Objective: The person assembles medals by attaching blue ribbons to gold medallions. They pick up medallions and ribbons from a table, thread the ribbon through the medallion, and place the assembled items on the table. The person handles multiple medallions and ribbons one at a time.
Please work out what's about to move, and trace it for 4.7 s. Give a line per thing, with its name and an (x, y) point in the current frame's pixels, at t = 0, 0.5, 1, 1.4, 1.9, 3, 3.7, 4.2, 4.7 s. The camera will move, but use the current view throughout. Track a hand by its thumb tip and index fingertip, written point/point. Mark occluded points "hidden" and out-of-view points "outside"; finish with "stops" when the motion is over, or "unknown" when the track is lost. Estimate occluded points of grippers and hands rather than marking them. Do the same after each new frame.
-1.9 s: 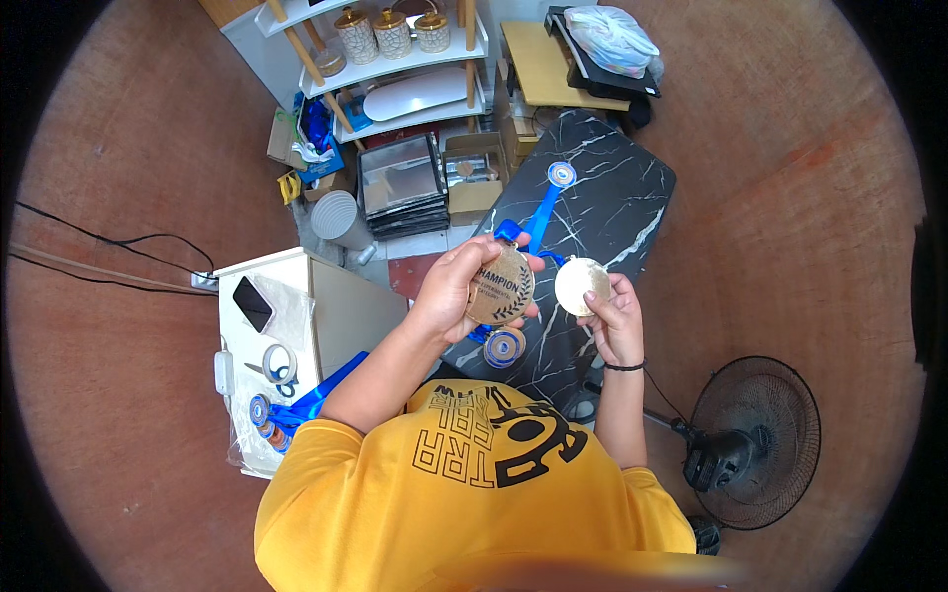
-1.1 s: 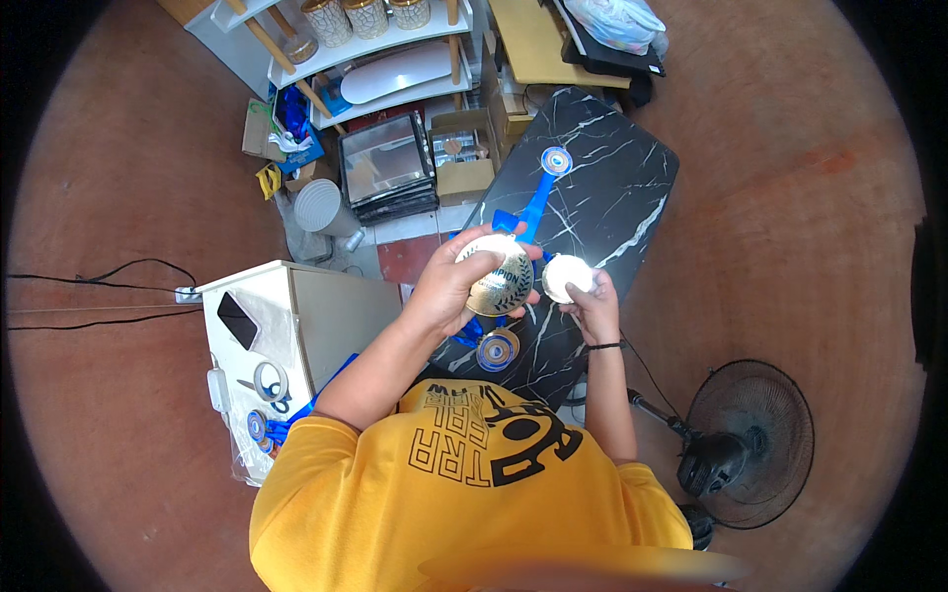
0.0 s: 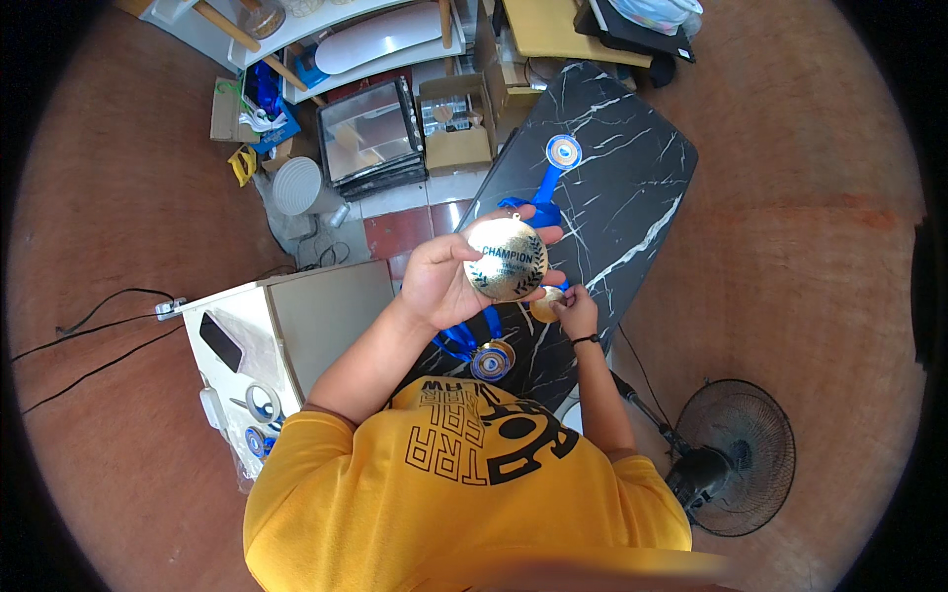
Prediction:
gold champion medal with blue ribbon: (505, 259) (504, 254) (504, 265) (500, 267) (479, 257) hidden hidden (460, 327) (441, 344)
plain-backed gold medal with blue ribbon: (547, 305) (542, 309) (542, 307) (543, 305) (543, 303) (477, 292) (479, 301) (489, 300) (506, 334)
blue emblem medal with blue ribbon: (563, 151) (563, 151) (563, 151) (563, 151) (563, 151) (561, 148) (591, 199) (568, 275) (523, 325)
left hand: (478, 248)/(533, 208) (477, 247)/(529, 201) (496, 283)/(509, 194) (485, 284)/(508, 193) (465, 279)/(482, 193) (471, 281)/(468, 289) (470, 288)/(467, 298) (479, 286)/(479, 294) (509, 315)/(503, 317)
right hand: (553, 306)/(569, 296) (553, 303)/(570, 296) (552, 305)/(569, 297) (551, 305)/(569, 297) (552, 304)/(568, 296) (546, 156)/(576, 147) (624, 188)/(578, 167) (590, 246)/(561, 227) (525, 324)/(531, 291)

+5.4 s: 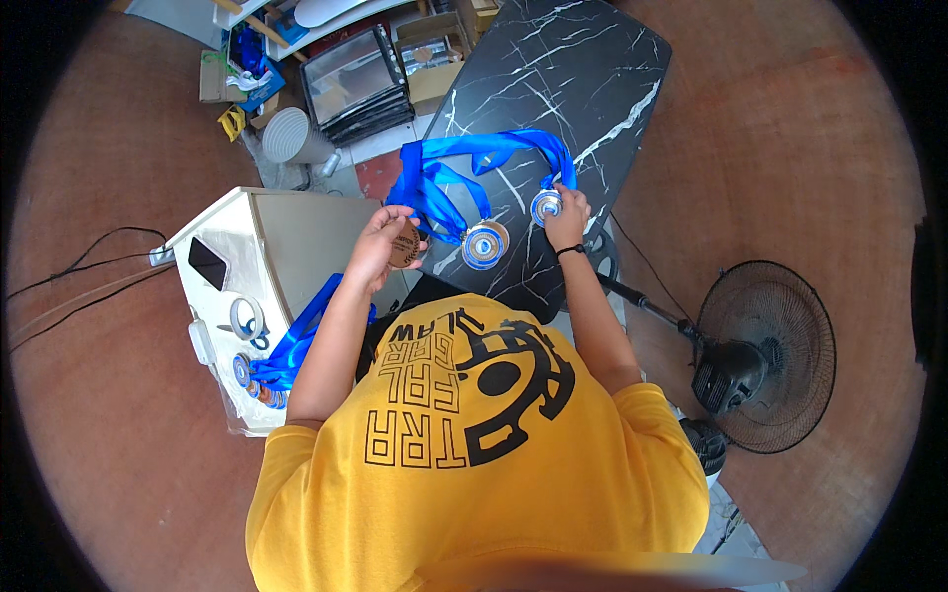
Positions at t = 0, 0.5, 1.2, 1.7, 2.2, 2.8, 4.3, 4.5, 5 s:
gold champion medal with blue ribbon: (401, 243) (426, 254) (417, 265) (409, 259) stops
left hand: (402, 213)/(411, 211) (391, 209)/(434, 213) (389, 225)/(421, 228) (386, 226)/(410, 225) (390, 230)/(414, 227) (387, 236)/(409, 230) (380, 228)/(401, 226) (389, 230)/(408, 229) (390, 233)/(407, 231)
right hand: (551, 215)/(558, 186) (475, 253)/(487, 223) (509, 233)/(520, 224) (525, 233)/(510, 238) (503, 234)/(513, 222) (488, 246)/(505, 212) (521, 238)/(479, 233) (499, 243)/(485, 225) (486, 260)/(488, 224)

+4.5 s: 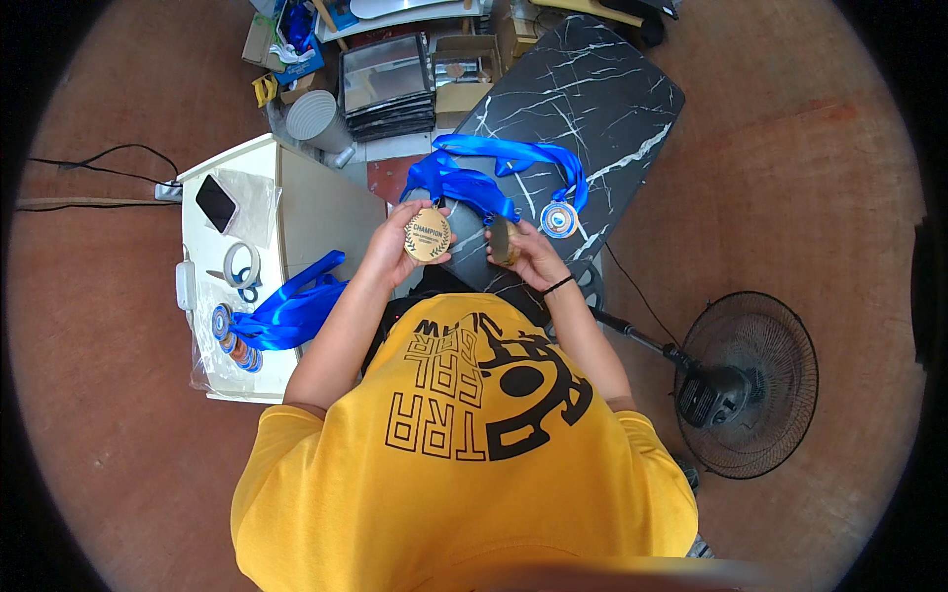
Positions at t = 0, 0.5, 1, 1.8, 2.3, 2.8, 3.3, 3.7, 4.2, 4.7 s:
gold champion medal with blue ribbon: (427, 234) (423, 235) (417, 231) (418, 233) (423, 232) (457, 232) (485, 237) (494, 236) stops
left hand: (412, 201)/(430, 205) (412, 204)/(428, 208) (405, 202)/(421, 202) (407, 201)/(421, 202) (409, 199)/(428, 201) (432, 191)/(463, 191) (445, 190)/(490, 191) (455, 220)/(474, 206) (463, 235)/(471, 207) (469, 235)/(475, 213)
right hand: (511, 236)/(498, 221) (490, 259)/(498, 225) (500, 252)/(513, 218) (512, 250)/(525, 210) (517, 248)/(531, 209) (516, 230)/(519, 231) (513, 250)/(507, 261) (526, 252)/(513, 259) (526, 256)/(513, 263) (530, 257)/(518, 266)

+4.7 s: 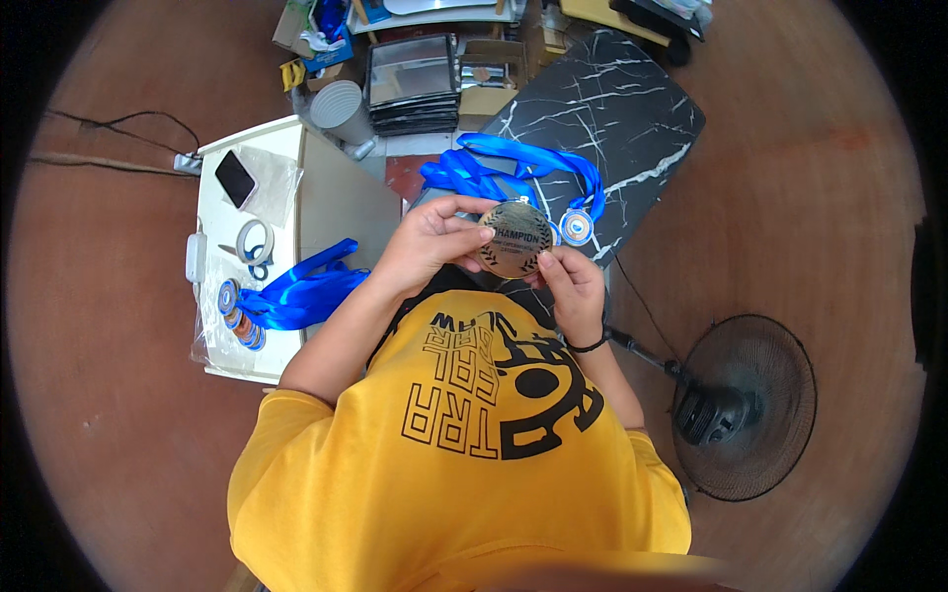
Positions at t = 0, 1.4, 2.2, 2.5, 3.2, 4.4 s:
gold champion medal with blue ribbon: (512, 240) (454, 268) (433, 279) (431, 278) (425, 286) hidden
engraved medal with blue emblem and ribbon: (228, 296) (222, 298) (201, 319) (186, 327) (221, 299) (211, 306)
left hand: (489, 229)/(496, 209) (238, 305)/(228, 276) (212, 318)/(216, 289) (183, 338)/(193, 294) (241, 309)/(234, 277) (226, 312)/(226, 279)
right hand: (546, 257)/(533, 265) (469, 258)/(459, 250) (450, 269)/(442, 262) (448, 271)/(440, 262) (440, 278)/(433, 269) unknown

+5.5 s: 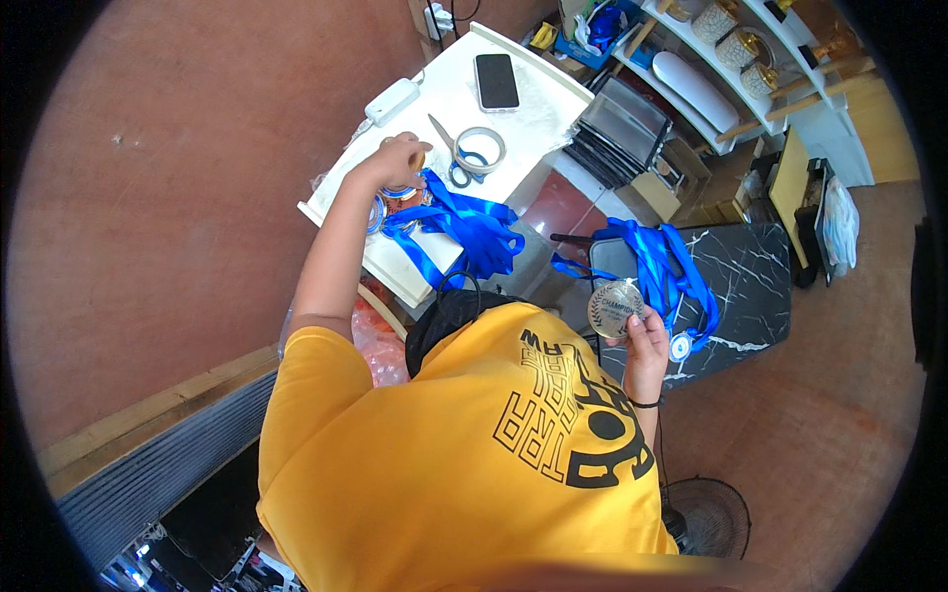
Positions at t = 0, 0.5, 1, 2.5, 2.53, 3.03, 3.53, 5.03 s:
gold champion medal with blue ribbon: (615, 309) (614, 310) (613, 308) hidden hidden (617, 380) (644, 369) (656, 378)
gold champion medal with blue ribbon: (415, 160) (400, 161) (399, 170) (609, 300) (612, 303) (623, 304) (646, 323) (666, 332)
left hand: (420, 186)/(429, 148) (408, 176)/(417, 157) (398, 197)/(407, 160) (589, 235)/(605, 271) (594, 241)/(606, 277) (582, 257)/(618, 278) (596, 289)/(613, 274) (586, 264)/(615, 285)
right hand: (637, 315)/(628, 306) (635, 318)/(629, 303) (633, 314)/(625, 302) (615, 311)/(600, 302) (617, 310)/(602, 295) (617, 319)/(622, 325) (649, 317)/(634, 324) (672, 331)/(662, 342)

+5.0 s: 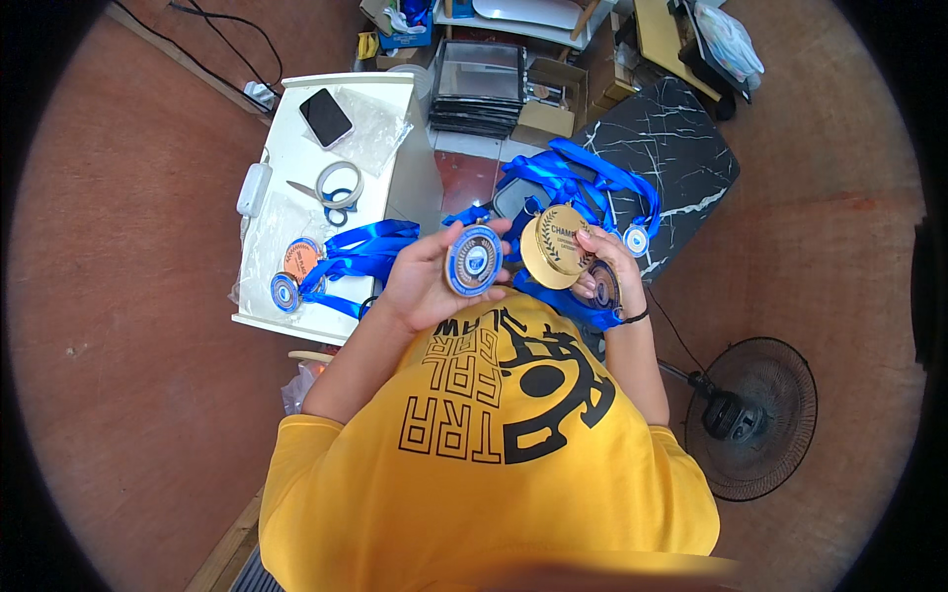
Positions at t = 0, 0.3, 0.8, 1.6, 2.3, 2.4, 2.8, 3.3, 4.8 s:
gold champion medal with blue ribbon: (598, 284) (604, 280) (580, 297) (577, 297) (568, 265) (568, 261) (542, 218) (497, 230) (524, 255)
gold champion medal with blue ribbon: (566, 238) (570, 234) (538, 244) (533, 248) (495, 226) (486, 222) (473, 216) (472, 228) (506, 260)
pair of plain-backed gold medals with blue ribbons: (472, 260) (486, 263) (480, 240) (470, 244) (439, 227) (429, 224) (421, 227) (431, 235) (485, 262)
left hand: (455, 225)/(498, 225) (479, 245)/(492, 236) (505, 258)/(496, 212) (497, 246)/(490, 220) (471, 240)/(456, 206) (462, 238)/(446, 203) (447, 235)/(425, 203) (460, 246)/(439, 218) (494, 261)/(483, 239)
right hand: (587, 232)/(584, 247) (589, 230)/(586, 244) (556, 240)/(544, 244) (549, 241)/(537, 245) (585, 215)/(562, 227) (575, 222)/(561, 231) (563, 215)/(560, 218) (513, 231)/(513, 221) (524, 256)/(529, 233)

